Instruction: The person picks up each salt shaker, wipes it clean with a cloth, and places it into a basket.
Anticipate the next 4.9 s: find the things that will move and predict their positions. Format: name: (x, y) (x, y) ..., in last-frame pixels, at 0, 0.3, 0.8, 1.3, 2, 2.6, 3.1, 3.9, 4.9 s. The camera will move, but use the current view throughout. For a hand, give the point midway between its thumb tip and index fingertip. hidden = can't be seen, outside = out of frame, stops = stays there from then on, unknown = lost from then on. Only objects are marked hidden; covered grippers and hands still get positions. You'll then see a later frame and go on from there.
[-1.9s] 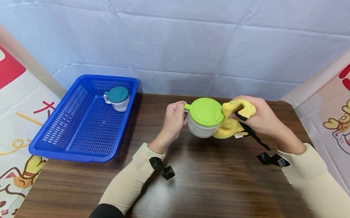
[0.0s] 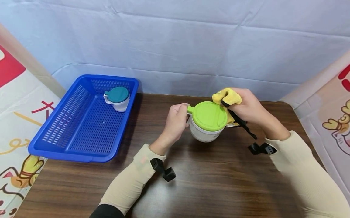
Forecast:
yellow cloth with black trim: (228, 102) (222, 97) (214, 98) (210, 101) (208, 102) (220, 98) (230, 104) (235, 116) (232, 118)
right hand: (223, 100) (217, 100) (209, 102) (207, 104) (209, 105) (218, 99) (230, 99) (235, 113) (231, 113)

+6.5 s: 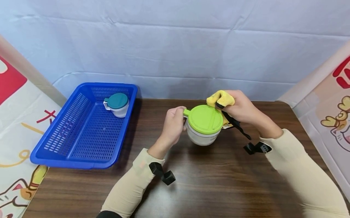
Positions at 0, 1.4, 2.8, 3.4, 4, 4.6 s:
yellow cloth with black trim: (221, 102) (209, 105) (233, 106) (232, 112) (218, 124) (216, 127)
right hand: (216, 104) (208, 108) (232, 101) (226, 109) (218, 122) (215, 123)

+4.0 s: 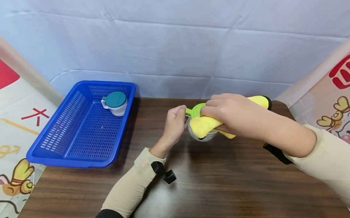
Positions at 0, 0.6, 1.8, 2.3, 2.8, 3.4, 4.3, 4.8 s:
salt shaker with lime green lid: (203, 121) (204, 124) (207, 127) (206, 127) (205, 125) (204, 125) (202, 123) (204, 125)
yellow cloth with black trim: (216, 123) (214, 126) (217, 111) (223, 102) (226, 101) (232, 106) (216, 129) (213, 130)
right hand: (216, 121) (214, 122) (215, 108) (223, 100) (228, 98) (237, 104) (218, 126) (215, 125)

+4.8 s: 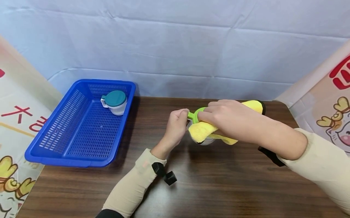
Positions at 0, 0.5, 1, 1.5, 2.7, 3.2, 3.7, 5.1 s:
yellow cloth with black trim: (214, 130) (214, 130) (214, 127) (214, 124) (225, 103) (229, 102) (241, 109) (220, 134)
right hand: (216, 125) (214, 125) (215, 119) (214, 113) (224, 100) (233, 99) (245, 103) (223, 129)

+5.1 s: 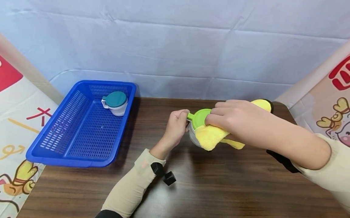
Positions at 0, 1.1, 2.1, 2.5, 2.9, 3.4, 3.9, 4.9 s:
salt shaker with lime green lid: (203, 125) (208, 132) (206, 131) (204, 130) (202, 128) (201, 128) (197, 126) (193, 127)
yellow cloth with black trim: (220, 134) (217, 127) (223, 104) (229, 100) (230, 103) (237, 109) (243, 118) (250, 136)
left hand: (192, 118) (193, 121) (190, 121) (188, 119) (187, 118) (185, 117) (182, 116) (178, 117)
right hand: (223, 129) (217, 121) (223, 100) (232, 96) (233, 97) (239, 103) (245, 113) (251, 133)

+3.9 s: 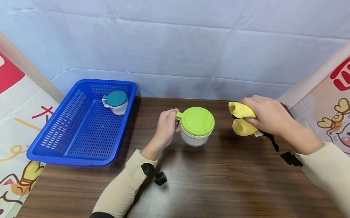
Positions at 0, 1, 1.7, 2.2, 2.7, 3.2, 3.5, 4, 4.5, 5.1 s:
salt shaker with lime green lid: (197, 126) (193, 127) (192, 128) (183, 131) (168, 135) (151, 128) (140, 122) (119, 104) (108, 97) (106, 97)
yellow cloth with black trim: (243, 117) (250, 136) (249, 141) stops
left hand: (182, 116) (177, 117) (177, 118) (167, 122) (151, 125) (132, 118) (122, 111) (105, 94) (97, 88) (96, 89)
right hand: (245, 113) (251, 133) (246, 139) stops

